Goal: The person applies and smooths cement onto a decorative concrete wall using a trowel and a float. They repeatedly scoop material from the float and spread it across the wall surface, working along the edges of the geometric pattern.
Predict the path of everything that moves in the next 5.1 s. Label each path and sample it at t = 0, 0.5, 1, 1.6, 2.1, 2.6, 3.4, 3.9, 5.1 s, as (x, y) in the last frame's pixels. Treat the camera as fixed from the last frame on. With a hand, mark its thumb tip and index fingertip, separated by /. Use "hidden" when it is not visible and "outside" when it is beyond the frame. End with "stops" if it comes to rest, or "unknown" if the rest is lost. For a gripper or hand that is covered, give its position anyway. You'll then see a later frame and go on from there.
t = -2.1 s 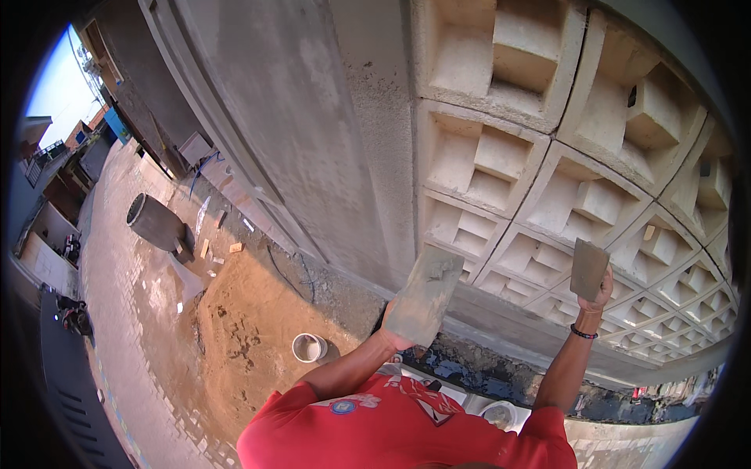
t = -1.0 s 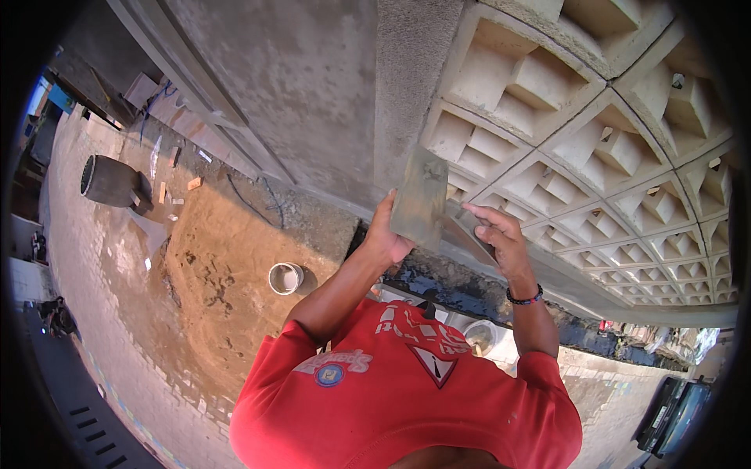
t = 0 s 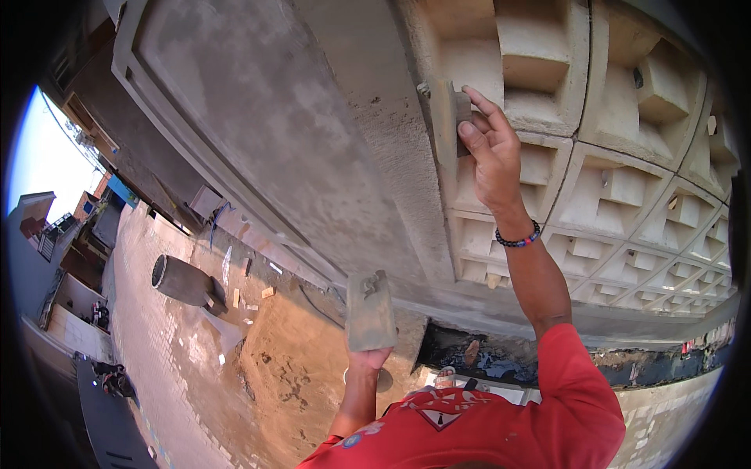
small trowel with block handle: (449, 131) (428, 124) (452, 95) (466, 114) (459, 149) (417, 84) (457, 150) (441, 71) (469, 157)
right hand: (462, 125)/(463, 92) (438, 128)/(445, 97) (458, 105)/(463, 73) (474, 116)/(481, 81) (465, 144)/(474, 112) (422, 109)/(429, 84) (456, 146)/(470, 118) (447, 75)/(457, 44) (470, 157)/(484, 127)

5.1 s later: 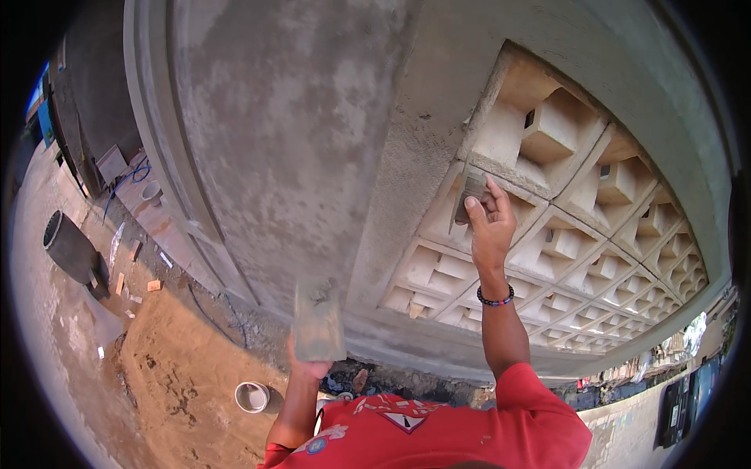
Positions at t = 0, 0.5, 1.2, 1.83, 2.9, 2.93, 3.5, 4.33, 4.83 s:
small trowel with block handle: (468, 193) (424, 179) (460, 76) (400, 24) (417, 104) (425, 115) (432, 37) (434, 147) (418, 190)
right hand: (473, 194)/(486, 173) (439, 189)/(433, 159) (479, 112)/(470, 79) (422, 34)/(415, 2) (442, 131)/(429, 101) (444, 140)/(431, 110) (455, 56)/(452, 32) (454, 166)/(449, 138) (441, 199)/(437, 170)

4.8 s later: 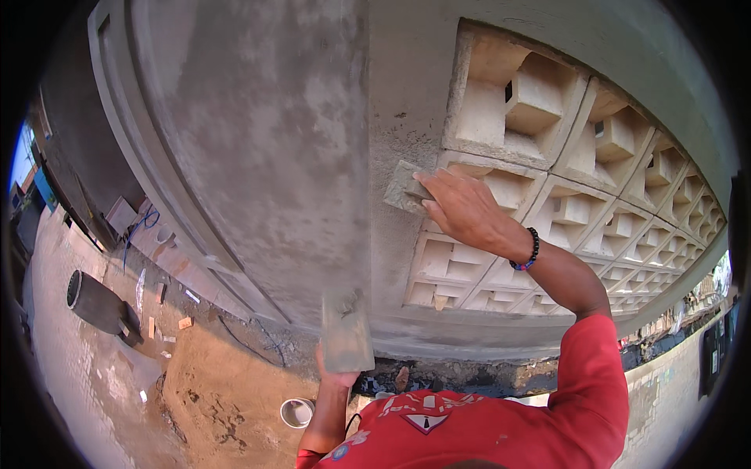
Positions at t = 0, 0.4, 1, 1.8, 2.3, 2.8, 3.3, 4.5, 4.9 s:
large rectangular plastering float: (346, 333) (340, 341) (352, 339) (346, 341) (340, 346) (354, 339) (364, 336) (366, 333) (369, 331)
small trowel with block handle: (411, 189) (459, 95) (481, 122) (410, 81) (472, 75) (454, 152) (447, 26) (402, 105) outside
left hand: (326, 337)/(340, 326) (320, 345)/(336, 331) (330, 344)/(347, 332) (327, 344)/(342, 333) (321, 351)/(336, 339) (329, 346)/(347, 333) (345, 338)/(361, 326) (345, 338)/(362, 328) (349, 333)/(365, 321)
right hand: (436, 193)/(425, 166) (470, 99)/(469, 74) (488, 132)/(500, 109) (429, 102)/(424, 79) (488, 77)/(483, 56) (456, 156)/(460, 133) (471, 44)/(468, 15) (425, 122)/(415, 100) outside

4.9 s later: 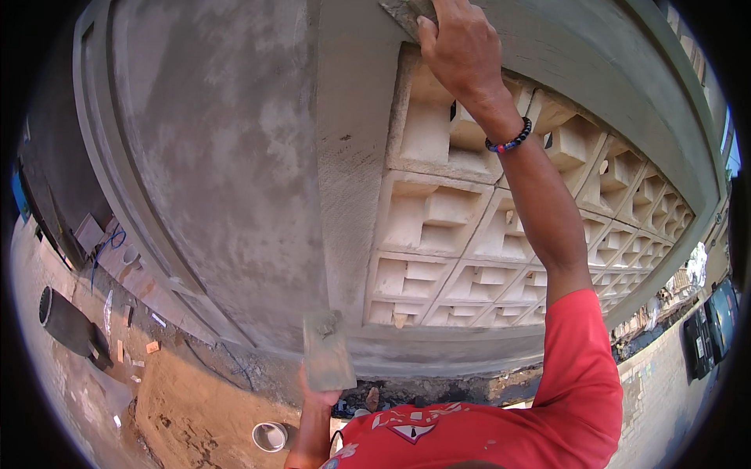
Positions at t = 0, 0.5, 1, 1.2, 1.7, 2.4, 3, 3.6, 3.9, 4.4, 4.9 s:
large rectangular plastering float: (327, 351) (333, 345) (362, 326) (370, 320) (372, 318) (361, 325) (352, 332) (357, 330) (343, 333) (339, 338) (319, 346)
small trowel with block handle: (408, 14) (470, 49) (398, 287) (396, 294) (400, 329) (563, 153) (527, 88) (591, 90) (636, 136) (474, 44) (607, 96)
left hand: (307, 354)/(322, 341) (312, 347)/(329, 334) (334, 332)/(357, 320) (344, 326)/(368, 314) (349, 322)/(370, 308) (333, 329)/(357, 316) (320, 335)/(345, 322) (332, 329)/(353, 323) (317, 333)/(342, 324) (311, 339)/(335, 330) (299, 345)/(318, 337)
right hand: (425, 22)/(433, 9) (477, 41)/(487, 20) (407, 276)/(394, 260) (404, 285)/(392, 269) (407, 317)/(392, 306) (576, 159)/(567, 140) (534, 93)/(547, 76) (590, 88)/(609, 86) (637, 135)/(648, 139) (484, 54)/(501, 38) (616, 93)/(625, 92)

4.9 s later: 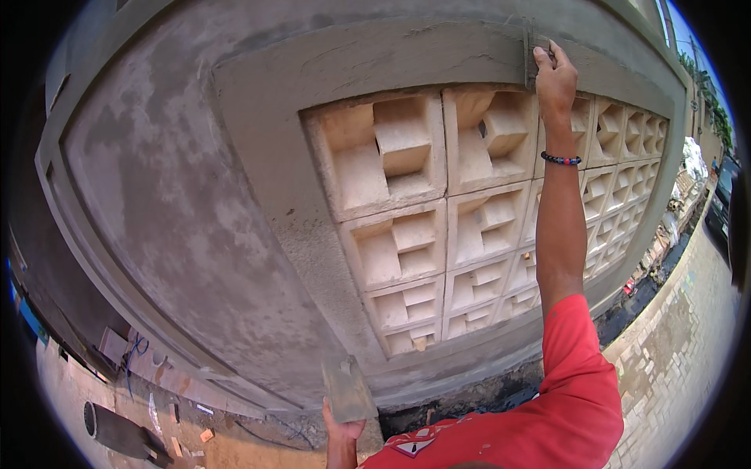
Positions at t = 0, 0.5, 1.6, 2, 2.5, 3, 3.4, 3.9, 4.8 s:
large rectangular plastering float: (347, 389) (351, 384) (357, 379) (381, 369) (385, 371) (382, 374) (399, 366) (390, 369) (407, 359)
small trowel with block handle: (534, 56) (333, 101) (568, 76) (519, 79) (432, 68) (593, 81) (482, 100) (592, 71) (523, 103)
left hand: (328, 393)/(343, 382) (327, 391)/(345, 379) (335, 384)/(353, 374) (359, 372)/(376, 363) (358, 375)/(380, 364) (358, 377)/(377, 367) (370, 369)/(392, 359) (365, 374)/(385, 364) (380, 363)/(402, 354)
right hand: (540, 48)/(551, 43) (345, 93)/(350, 70) (571, 70)/(581, 64) (527, 78)/(529, 64) (445, 76)/(451, 56) (597, 77)/(600, 70) (503, 96)/(501, 77) (598, 67)/(605, 61) (541, 102)/(543, 82)

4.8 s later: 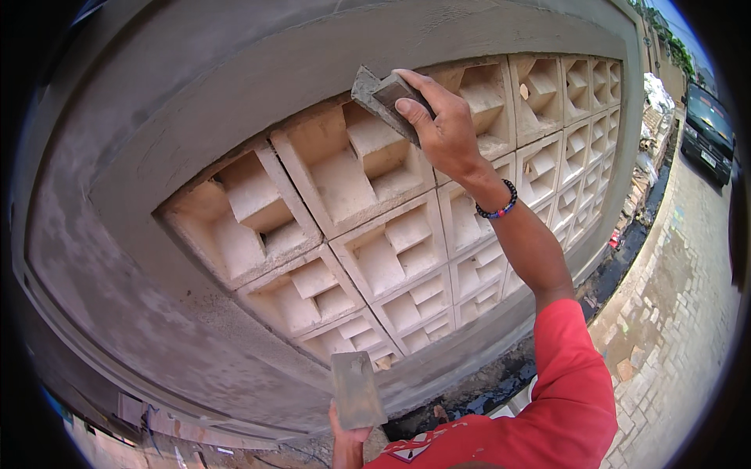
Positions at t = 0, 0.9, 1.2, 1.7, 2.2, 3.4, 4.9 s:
large rectangular plastering float: (357, 390) (353, 392) (348, 403) (332, 419) (326, 422) (315, 427) (322, 425)
small trowel with block handle: (388, 101) (313, 112) (444, 26) (154, 217) (134, 230) (131, 229) (158, 153)
left hand: (331, 398)/(350, 386) (333, 397)/(348, 387) (324, 414)/(343, 398) (314, 427)/(327, 413) (308, 431)/(320, 417) (298, 434)/(308, 421) (303, 432)/(315, 418)
right hand: (412, 90)/(413, 61) (330, 106)/(329, 77) (443, 17)/(454, 8) (149, 211)/(151, 183) (139, 217)/(135, 191) (135, 220)/(136, 194) (148, 153)/(159, 121)

